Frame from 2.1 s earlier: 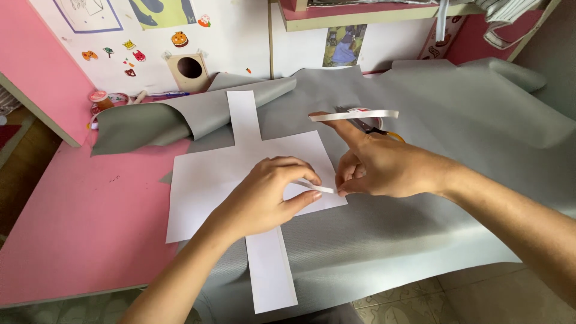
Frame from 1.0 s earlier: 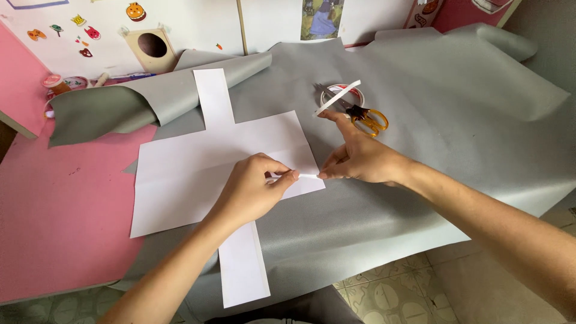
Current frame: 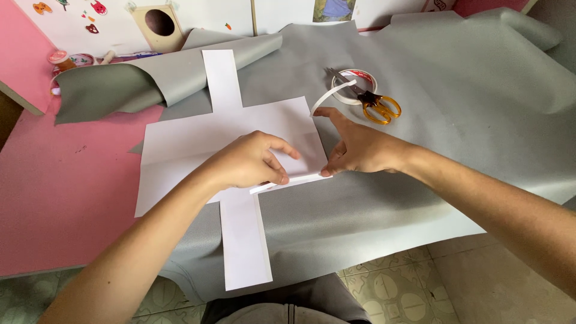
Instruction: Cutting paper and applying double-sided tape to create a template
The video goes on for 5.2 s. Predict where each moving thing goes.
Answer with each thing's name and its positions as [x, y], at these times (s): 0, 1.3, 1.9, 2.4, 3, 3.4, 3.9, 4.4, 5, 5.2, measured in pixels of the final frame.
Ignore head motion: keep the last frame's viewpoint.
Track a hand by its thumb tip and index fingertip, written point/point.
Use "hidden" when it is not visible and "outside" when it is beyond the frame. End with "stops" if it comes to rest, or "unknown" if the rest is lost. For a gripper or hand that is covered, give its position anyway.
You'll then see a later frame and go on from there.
strip of white double-sided tape: [290, 182] [288, 183] [288, 184] [288, 184] [289, 184] [287, 184] [289, 183] [287, 183] [278, 185] [278, 186]
strip of white double-sided tape: [330, 92] [336, 88] [334, 90] [331, 88] [334, 79] [330, 98] [329, 95] [327, 94] [325, 99] [325, 98]
left hand: [283, 182]/[297, 160] [284, 188]/[293, 113] [283, 186]/[292, 118] [284, 186]/[292, 121] [283, 186]/[292, 123] [284, 182]/[290, 125] [283, 181]/[289, 125] [286, 183]/[290, 124] [257, 187]/[261, 131] [255, 189]/[261, 129]
right hand: [326, 177]/[315, 117] [324, 175]/[315, 111] [325, 175]/[315, 113] [323, 178]/[314, 113] [336, 173]/[312, 104] [307, 179]/[309, 109] [303, 184]/[301, 111] [299, 185]/[299, 109] stops

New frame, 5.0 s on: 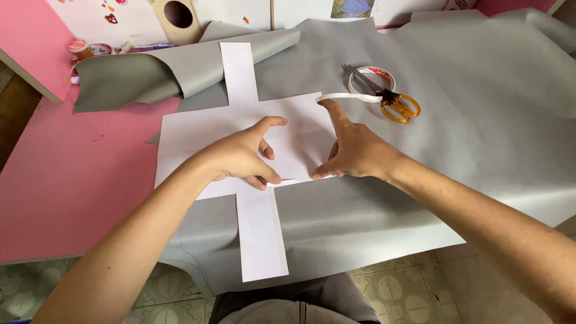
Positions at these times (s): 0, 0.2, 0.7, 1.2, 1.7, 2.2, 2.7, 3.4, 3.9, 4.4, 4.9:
white cross-shaped paper template: [247, 131] [247, 131] [247, 131] [247, 131] [247, 131] [247, 131] [249, 140] [252, 160] [241, 176] stops
strip of white double-sided tape: [301, 180] [301, 180] [302, 181] [301, 181] [303, 180] [305, 180] [295, 221] stops
strip of white double-sided tape: [348, 95] [348, 95] [347, 94] [346, 96] [346, 96] [349, 106] [390, 103] [352, 117] [322, 115] [325, 135] [321, 140]
left hand: [277, 181]/[280, 126] [274, 183]/[280, 124] [273, 183]/[283, 129] [271, 184]/[278, 133] [273, 178]/[279, 138] [293, 184]/[278, 161] [261, 189]/[252, 167] [289, 143]/[283, 109] [297, 118]/[306, 101] [307, 144]/[312, 145] [302, 150]/[305, 155]
right hand: [316, 180]/[318, 105] [314, 180]/[318, 104] [315, 182]/[319, 107] [313, 185]/[317, 107] [315, 182]/[318, 106] [314, 182]/[324, 98] [354, 174]/[369, 90] [370, 146]/[366, 137] [358, 133]/[352, 127] [349, 145]/[347, 133] [358, 124]/[352, 116]

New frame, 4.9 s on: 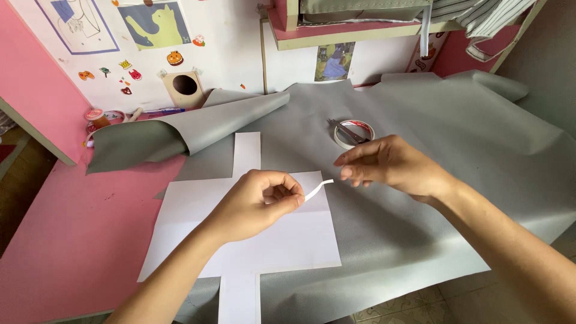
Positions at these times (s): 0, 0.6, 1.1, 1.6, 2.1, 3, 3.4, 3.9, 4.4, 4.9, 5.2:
strip of white double-sided tape: [313, 192] [316, 170] [312, 162] [307, 154] [308, 152] [311, 151] [316, 166] stops
left hand: [298, 201]/[301, 205] [309, 172]/[302, 177] [307, 158]/[299, 166] [305, 154]/[295, 160] [308, 149]/[307, 151] [308, 148]/[307, 154] [315, 166]/[312, 170] [314, 170]/[310, 173] stops
right hand: [344, 175]/[338, 169] [331, 164]/[330, 162] [316, 162]/[316, 161] [316, 157]/[315, 158] [313, 150]/[313, 157] [311, 184]/[317, 168] [326, 180]/[325, 175] [324, 158]/[331, 159] [323, 164]/[333, 161] stops

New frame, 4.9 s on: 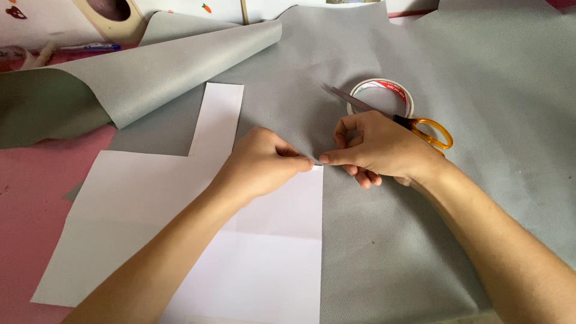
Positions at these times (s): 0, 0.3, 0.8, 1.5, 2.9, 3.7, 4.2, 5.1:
strip of white double-sided tape: [315, 167] [314, 168] [305, 167] [293, 166] [286, 168] [282, 168] [280, 169] [244, 167]
left hand: [309, 169]/[303, 168] [305, 167]/[302, 168] [300, 163]/[298, 166] [278, 166]/[272, 147] [269, 169]/[270, 149] [260, 169]/[269, 155] [264, 168]/[264, 156] [254, 142]/[249, 124]
right hand: [320, 162]/[339, 155] [320, 163]/[339, 155] [317, 172]/[338, 153] [323, 170]/[313, 162] [315, 169]/[306, 169] [334, 176]/[299, 164] [313, 193]/[302, 170] [244, 189]/[254, 108]

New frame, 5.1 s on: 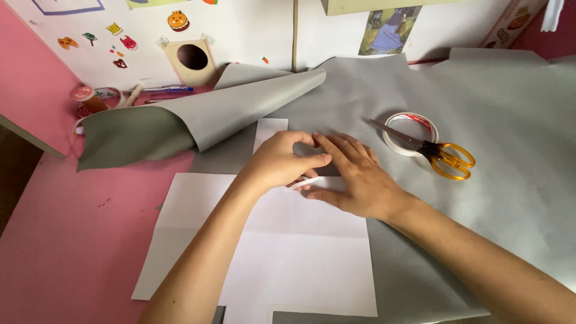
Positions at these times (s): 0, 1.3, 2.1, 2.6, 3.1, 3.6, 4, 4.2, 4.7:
left hand: [327, 160]/[313, 148] [305, 148]/[299, 141] [294, 169]/[293, 163] [289, 173]/[290, 172] [289, 171]/[284, 174] [289, 173]/[283, 177] [286, 172]/[283, 183] stops
right hand: [309, 199]/[317, 135] [316, 198]/[316, 176] [317, 198]/[318, 176] [316, 197]/[315, 161] [331, 195]/[327, 184] [333, 195]/[326, 179] [328, 199]/[326, 178] [328, 199]/[325, 177] [322, 201]/[321, 176]

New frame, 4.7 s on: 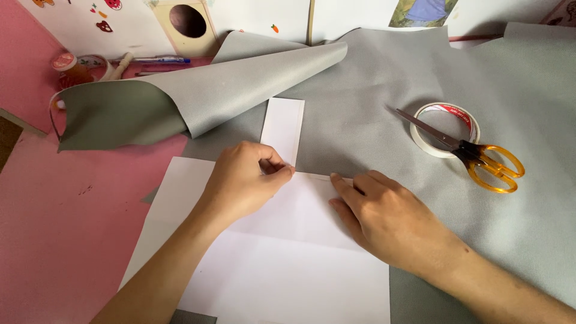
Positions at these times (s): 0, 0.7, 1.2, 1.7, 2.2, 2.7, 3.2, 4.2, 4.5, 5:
white cross-shaped paper template: [263, 237] [263, 237] [263, 237] [263, 237] [263, 237] [264, 240] [268, 242] [306, 256] [317, 215] [344, 203]
strip of white double-sided tape: [328, 177] [331, 179] [331, 179] [332, 179] [327, 177] [340, 184] stops
orange-handled scissors: [467, 151] [467, 151] [467, 151] [467, 151] [467, 151] [467, 151] [467, 151] [467, 151] [475, 148] [539, 151]
roll of double-sided tape: [445, 130] [445, 130] [445, 130] [445, 130] [445, 130] [445, 130] [445, 130] [445, 133] [442, 130] [481, 128]
left hand: [288, 170]/[285, 183] [283, 171]/[284, 187] [279, 174]/[281, 189] [281, 174]/[278, 189] [265, 154]/[263, 160] [259, 215]/[243, 182] [268, 234]/[247, 187] [259, 215]/[281, 111] [268, 192]/[282, 153] [296, 169]/[311, 143]
right hand: [332, 207]/[333, 176] [323, 204]/[307, 175] [319, 205]/[303, 172] [319, 206]/[302, 173] [319, 205]/[283, 170] [370, 230]/[380, 171] [376, 230]/[384, 184] [464, 117]/[469, 102] [459, 162]/[461, 135] [523, 159]/[522, 120]

